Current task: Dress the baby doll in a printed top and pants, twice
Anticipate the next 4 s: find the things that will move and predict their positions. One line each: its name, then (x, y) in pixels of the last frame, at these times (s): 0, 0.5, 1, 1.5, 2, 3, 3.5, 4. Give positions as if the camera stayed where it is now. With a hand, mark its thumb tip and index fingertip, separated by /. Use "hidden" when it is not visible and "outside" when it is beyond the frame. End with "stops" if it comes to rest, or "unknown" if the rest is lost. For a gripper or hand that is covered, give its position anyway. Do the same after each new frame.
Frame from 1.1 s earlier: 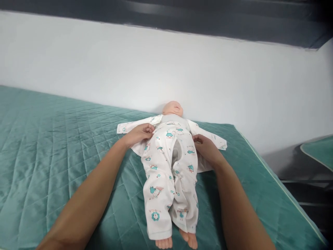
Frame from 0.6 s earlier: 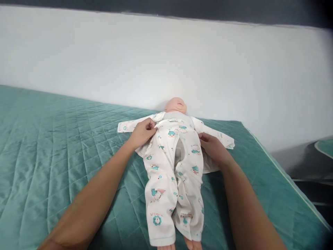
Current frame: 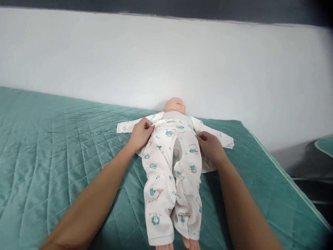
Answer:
left hand: (154, 126)/(151, 128) (155, 131)/(156, 132) (156, 132)/(158, 131) (151, 125)/(154, 114) (147, 119)/(148, 115) (151, 123)/(155, 123) (150, 133)/(153, 135) (153, 141)/(156, 132)
right hand: (195, 136)/(197, 141) (193, 140)/(193, 140) (192, 138)/(193, 139) (191, 136)/(193, 138) (191, 135)/(193, 139) (191, 139)/(191, 139) (192, 141)/(192, 141) (190, 139)/(189, 141)

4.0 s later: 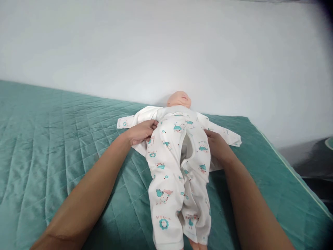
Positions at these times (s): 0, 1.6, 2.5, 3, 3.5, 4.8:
left hand: (156, 138)/(159, 129) (163, 135)/(166, 133) (168, 132)/(171, 130) (168, 129)/(171, 126) (169, 125)/(172, 122) (166, 129)/(167, 127)
right hand: (195, 136)/(194, 139) (194, 140)/(193, 138) (194, 135)/(192, 135) (194, 130)/(191, 126) (190, 136)/(188, 130) (191, 135)/(189, 129)

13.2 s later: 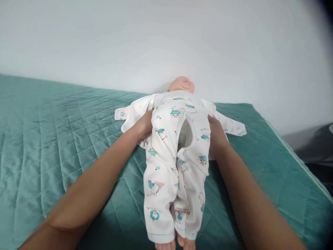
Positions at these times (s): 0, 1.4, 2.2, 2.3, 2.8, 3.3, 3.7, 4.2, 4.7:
baby doll: (181, 99) (178, 103) stops
white printed baby pants: (177, 160) (174, 162) (174, 154) (173, 154) (174, 152) (173, 149) (173, 147) (174, 156) (176, 160)
left hand: (169, 113)/(169, 116) (166, 104)/(163, 107) (165, 97)/(162, 99) (165, 97)/(162, 99) (164, 97)/(162, 97) (159, 106)/(166, 100) (147, 132)/(152, 119) (140, 191)/(150, 178) (149, 215)/(150, 207)
right hand: (193, 117)/(192, 118) (194, 110)/(197, 119) (192, 100)/(196, 106) (191, 100)/(195, 107) (191, 99)/(194, 105) (197, 106)/(188, 103) (208, 138)/(204, 125) (176, 214)/(172, 200) (172, 210)/(161, 200)

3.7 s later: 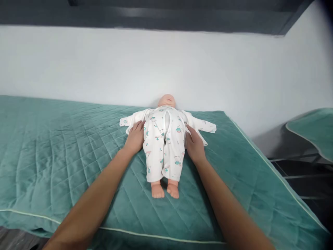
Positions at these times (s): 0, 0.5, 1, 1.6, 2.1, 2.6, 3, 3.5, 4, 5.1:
white printed baby pants: (164, 142) (163, 143) (164, 144) (163, 144) (163, 145) (161, 149) (164, 145) (165, 147) (165, 150) (164, 152)
left hand: (145, 132)/(148, 124) (141, 169)/(148, 160) (148, 180)/(149, 177) (150, 176)/(151, 183) (143, 182)/(145, 185) (140, 195)/(142, 191) (163, 183)/(167, 177) (167, 183)/(172, 181) (166, 190)/(171, 190) (155, 196)/(156, 190)
right hand: (187, 133)/(184, 125) (166, 178)/(163, 169) (163, 173)/(156, 171) (162, 177)/(157, 176) (167, 183)/(160, 185) (174, 193)/(166, 190) (176, 185)/(178, 178) (175, 184)/(178, 177) (187, 192)/(189, 193) (190, 195)/(187, 200)

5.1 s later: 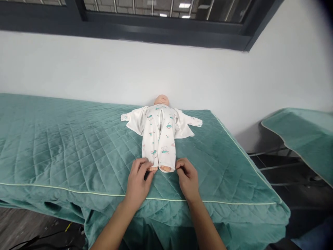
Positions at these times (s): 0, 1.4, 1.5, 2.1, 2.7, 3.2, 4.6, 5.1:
left hand: (153, 169)/(153, 164) (148, 138)/(151, 133) (150, 138)/(152, 133) (150, 136)/(150, 132) (145, 136)/(146, 138) (147, 143)/(149, 141) (137, 128)/(137, 127) (134, 119)/(132, 121)
right hand: (179, 168)/(176, 171) (176, 138)/(172, 134) (173, 135)/(170, 135) (174, 138)/(173, 142) (175, 138)/(174, 142) (176, 139)/(176, 143) (190, 135)/(188, 131) (178, 121)/(180, 122)

